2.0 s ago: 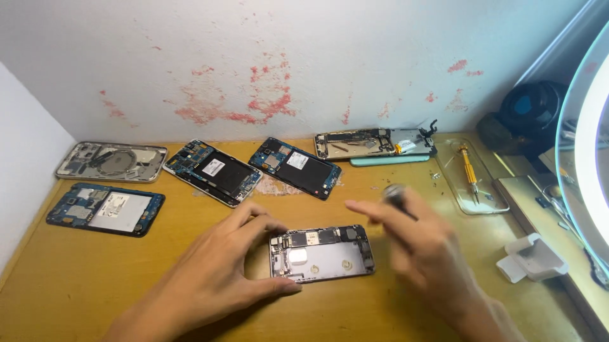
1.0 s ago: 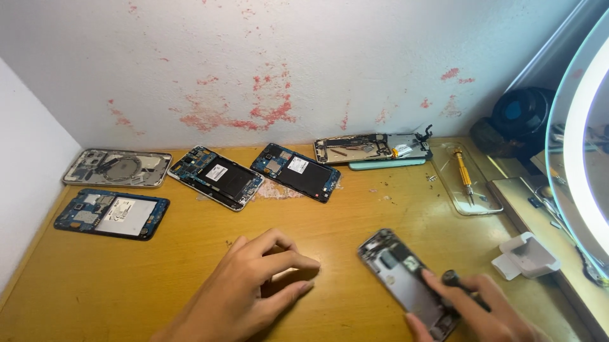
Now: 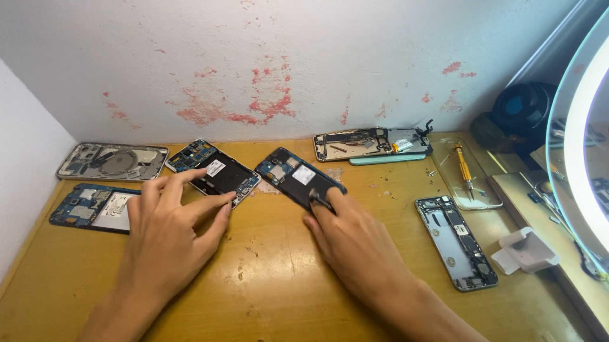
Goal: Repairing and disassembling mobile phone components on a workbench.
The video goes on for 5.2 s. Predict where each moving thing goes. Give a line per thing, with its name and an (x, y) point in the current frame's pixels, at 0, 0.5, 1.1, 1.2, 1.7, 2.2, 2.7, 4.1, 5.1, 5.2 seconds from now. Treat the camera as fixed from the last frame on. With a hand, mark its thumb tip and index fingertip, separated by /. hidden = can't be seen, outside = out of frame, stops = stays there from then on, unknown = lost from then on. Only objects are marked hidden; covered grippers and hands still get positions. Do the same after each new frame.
blue-framed phone with black battery bay: (301, 181) (306, 251) (294, 241) (295, 241) stops
black precision screwdriver: (322, 201) (370, 270) (377, 209) (374, 210) (373, 216) (368, 220) (365, 220) (374, 215) (369, 220) (371, 220)
left hand: (225, 216)/(229, 195) (304, 297)/(290, 225) (285, 273)/(273, 220) stops
right hand: (308, 221)/(318, 211) (369, 288)/(344, 262) (361, 213)/(400, 160) (357, 214)/(396, 163) (354, 214)/(381, 177) (344, 223)/(368, 190) (342, 223)/(367, 187) (355, 222)/(377, 177) (358, 228)/(368, 184) (355, 228)/(369, 183)

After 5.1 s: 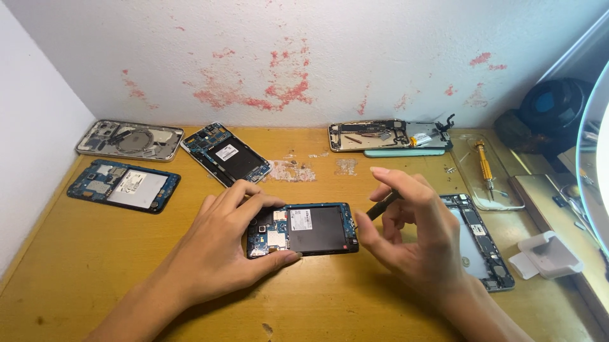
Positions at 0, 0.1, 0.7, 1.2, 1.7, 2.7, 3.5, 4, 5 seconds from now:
black precision screwdriver: (381, 206) (382, 206) (380, 207) (380, 205) (381, 204) (364, 218) (396, 200) (383, 203) (389, 203)
left hand: (291, 261)/(280, 205) (291, 261)/(280, 205) (291, 261)/(279, 205) (292, 261)/(279, 206) (292, 261)/(281, 207) (315, 267)/(311, 248) (316, 270)/(303, 213) (317, 272)/(304, 217) (316, 271)/(302, 220)
right hand: (367, 214)/(381, 168) (365, 214)/(382, 167) (369, 218)/(381, 169) (369, 215)/(378, 168) (372, 214)/(385, 166) (349, 222)/(376, 175) (374, 199)/(406, 161) (362, 211)/(373, 173) (372, 211)/(396, 167)

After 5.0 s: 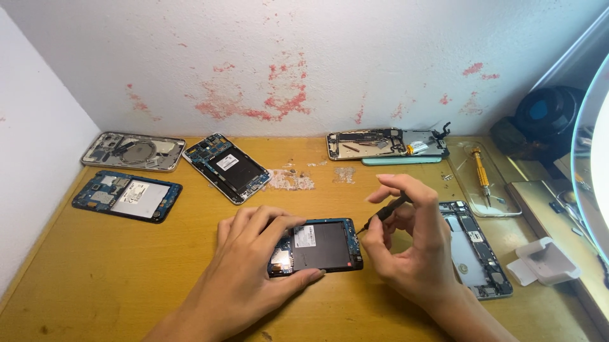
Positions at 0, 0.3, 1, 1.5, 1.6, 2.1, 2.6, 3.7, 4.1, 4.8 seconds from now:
black precision screwdriver: (386, 211) (387, 212) (386, 212) (386, 214) (387, 211) (383, 214) (386, 210) (363, 219) (386, 198) (378, 200)
left hand: (315, 278)/(302, 228) (316, 278)/(303, 226) (317, 279)/(300, 225) (316, 279)/(301, 225) (317, 279)/(302, 227) (316, 279)/(301, 225) (316, 277)/(301, 223) (316, 275)/(312, 248) (313, 267)/(310, 231) (321, 273)/(300, 218)
right hand: (370, 218)/(392, 176) (370, 215)/(394, 176) (363, 216)/(388, 178) (366, 217)/(391, 175) (368, 216)/(394, 174) (362, 219)/(376, 175) (369, 212)/(390, 165) (352, 222)/(379, 174) (372, 204)/(401, 162) (360, 200)/(385, 162)

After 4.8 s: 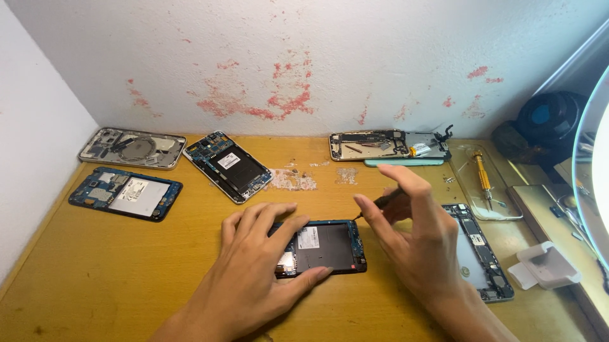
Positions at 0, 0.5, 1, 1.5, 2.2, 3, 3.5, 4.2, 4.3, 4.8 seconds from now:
right hand: (364, 202)/(391, 164) (360, 206)/(379, 164) (371, 203)/(395, 163) (368, 204)/(393, 165) (369, 207)/(395, 165) (374, 207)/(399, 162) (378, 206)/(400, 162) (376, 203)/(402, 165) (380, 205)/(403, 163) (379, 197)/(405, 162)

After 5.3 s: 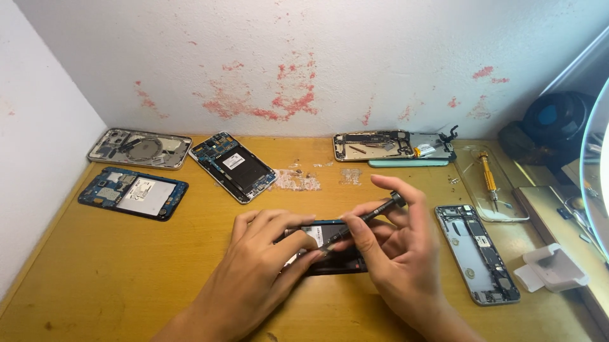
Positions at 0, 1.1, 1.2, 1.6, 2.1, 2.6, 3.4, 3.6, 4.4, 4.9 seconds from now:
blue-framed phone with black battery bay: (313, 248) (315, 251) (320, 254) (333, 261) (337, 257) stops
black precision screwdriver: (362, 220) (371, 209) (374, 208) (372, 209) (377, 202) (381, 207) (385, 206) (385, 206) stops
left hand: (317, 265)/(309, 244) (329, 279)/(308, 223) (332, 284)/(313, 226) (324, 300)/(324, 241) (325, 291)/(321, 236) (326, 290)/(316, 232) stops
right hand: (354, 224)/(380, 178) (367, 209)/(386, 173) (360, 209)/(381, 167) (348, 213)/(376, 169) (365, 209)/(380, 162) (365, 212)/(389, 163) (373, 212)/(393, 168) (371, 207)/(395, 164) (379, 209)/(399, 162) (372, 209)/(397, 159)

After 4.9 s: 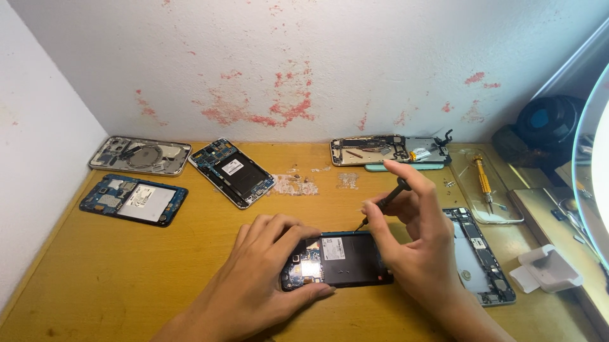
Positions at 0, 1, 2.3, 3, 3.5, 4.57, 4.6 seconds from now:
blue-framed phone with black battery bay: (336, 260) (336, 261) (336, 260) (336, 261) (347, 271) stops
black precision screwdriver: (383, 204) (383, 208) (373, 220) (370, 218) (364, 221) (359, 218) (356, 220)
left hand: (324, 291)/(315, 235) (325, 293)/(316, 236) (317, 272)/(310, 260) (323, 294)/(305, 237) (326, 311)/(327, 247) stops
right hand: (369, 212)/(392, 163) (368, 217)/(394, 167) (355, 229)/(395, 173) (356, 228)/(396, 174) (350, 230)/(382, 177) (344, 231)/(366, 182) (344, 232)/(364, 183)

